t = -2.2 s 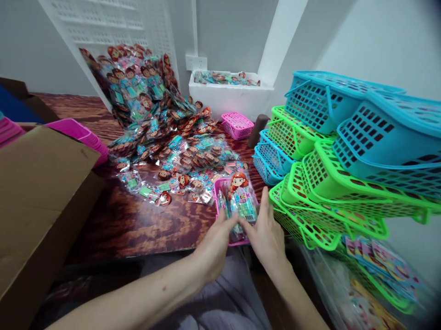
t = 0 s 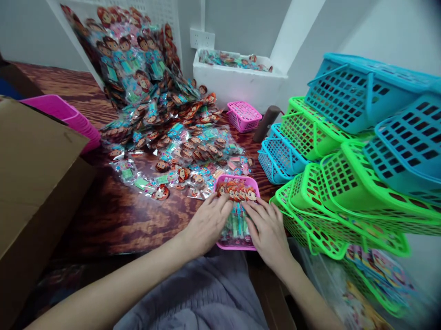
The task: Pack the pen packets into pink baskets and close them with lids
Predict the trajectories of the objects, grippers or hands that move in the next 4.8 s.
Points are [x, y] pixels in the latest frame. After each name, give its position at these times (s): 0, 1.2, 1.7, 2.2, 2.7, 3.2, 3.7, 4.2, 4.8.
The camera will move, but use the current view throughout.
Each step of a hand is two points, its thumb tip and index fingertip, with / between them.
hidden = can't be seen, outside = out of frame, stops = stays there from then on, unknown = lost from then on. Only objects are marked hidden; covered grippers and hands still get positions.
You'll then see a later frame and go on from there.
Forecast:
bundle of mixed-color pen packets: hidden hidden [134, 183] [114, 177] [109, 178] [124, 211] [149, 199] [129, 231] [134, 241]
left hand: [226, 216]/[235, 209] [226, 217]/[231, 211] [232, 230]/[233, 220] [143, 195]/[155, 187] [127, 207]/[135, 204] [132, 219]/[131, 224] [155, 210]/[153, 202] [143, 230]/[137, 207] [141, 237]/[151, 226]

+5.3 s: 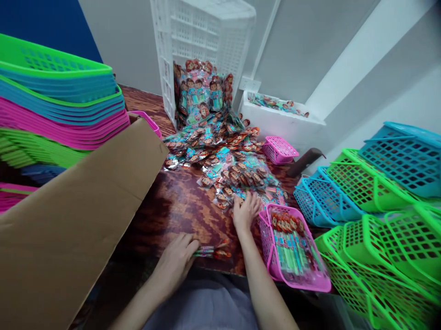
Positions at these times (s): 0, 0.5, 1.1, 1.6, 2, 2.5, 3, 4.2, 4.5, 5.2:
bundle of mixed-color pen packets: [209, 251] [208, 252] [205, 253] [202, 258] [201, 258] [196, 258] [197, 257] [198, 250] [205, 261] [206, 261]
left hand: [193, 253]/[200, 252] [193, 252]/[199, 253] [190, 255]/[199, 253] [190, 259]/[196, 256] [192, 257]/[197, 254] [189, 261]/[194, 259] [187, 262]/[194, 253] [187, 253]/[199, 233] [189, 254]/[199, 249] [185, 259]/[198, 249]
right hand: [237, 197]/[248, 192] [237, 193]/[254, 184] [218, 211]/[225, 194] [224, 214]/[219, 204] [212, 231]/[207, 227] [215, 242]/[203, 237] [214, 244]/[204, 236] [207, 234]/[201, 237] [207, 227]/[208, 230] [208, 215]/[204, 211]

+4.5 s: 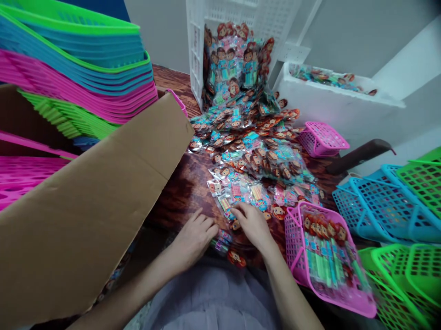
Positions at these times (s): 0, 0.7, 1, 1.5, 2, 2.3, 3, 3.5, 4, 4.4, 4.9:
bundle of mixed-color pen packets: [225, 247] [226, 246] [227, 246] [221, 247] [222, 247] [224, 247] [228, 245] [228, 245] [230, 245] [226, 249] [235, 240]
left hand: [209, 235]/[218, 232] [205, 239]/[218, 233] [205, 238]/[218, 232] [204, 239]/[217, 232] [204, 233]/[225, 216] [208, 235]/[217, 226] [204, 241]/[216, 235] [203, 241]/[217, 234] [206, 240]/[220, 234] [213, 237]/[222, 230] [214, 239]/[227, 222]
right hand: [228, 213]/[229, 216] [230, 201]/[226, 196] [224, 206]/[222, 202] [229, 228]/[224, 201] [231, 232]/[220, 230] [233, 221]/[228, 221] [256, 200]/[255, 196] [245, 212]/[242, 211] [241, 216]/[239, 217] [228, 221]/[221, 205] [261, 223]/[256, 213]

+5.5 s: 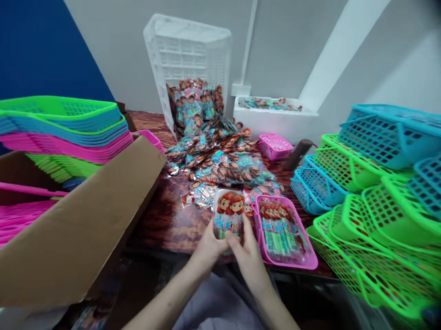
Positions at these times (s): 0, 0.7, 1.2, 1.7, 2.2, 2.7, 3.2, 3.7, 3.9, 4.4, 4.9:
pink basket: [284, 232] [284, 232] [284, 232] [284, 232] [284, 232] [284, 232] [284, 232] [284, 232] [284, 232] [281, 227] [279, 222]
bundle of mixed-color pen packets: [229, 216] [290, 212] [281, 253] [304, 229] [293, 219] [280, 222] [279, 222] [277, 219] [281, 218] [277, 218] [273, 218]
left hand: [240, 238]/[229, 216] [300, 220]/[279, 194] [274, 274]/[291, 255] [277, 205]/[278, 213] [288, 202]/[276, 208] [267, 199]/[266, 195] [266, 207]/[264, 192] [265, 221]/[268, 208] [279, 234]/[272, 213] unknown
right hand: [229, 230]/[237, 210] [284, 201]/[280, 193] [287, 266]/[284, 226] [299, 212]/[297, 217] [295, 209]/[298, 202] [282, 216]/[286, 212] [275, 215]/[279, 202] [276, 217]/[274, 203] [280, 214]/[276, 200] unknown

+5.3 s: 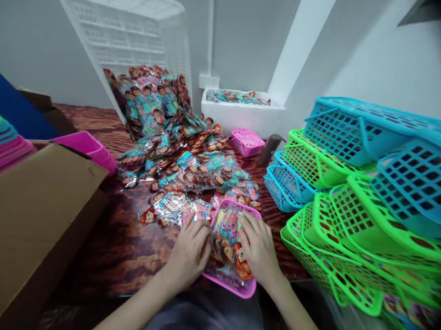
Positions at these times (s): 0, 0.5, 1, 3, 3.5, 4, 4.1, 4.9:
pink basket: [231, 247] [233, 246] [237, 247] [210, 231] [233, 248] [233, 252] stops
bundle of mixed-color pen packets: [231, 243] [232, 245] [235, 241] [209, 253] [209, 253] hidden hidden hidden
pink perforated lid: hidden hidden hidden hidden outside [221, 276] [239, 274] [234, 245]
left hand: [204, 239]/[216, 237] [225, 276]/[229, 249] [233, 245]/[238, 230] outside unknown
right hand: [241, 230]/[236, 215] [248, 228]/[245, 216] [244, 240]/[240, 229] unknown

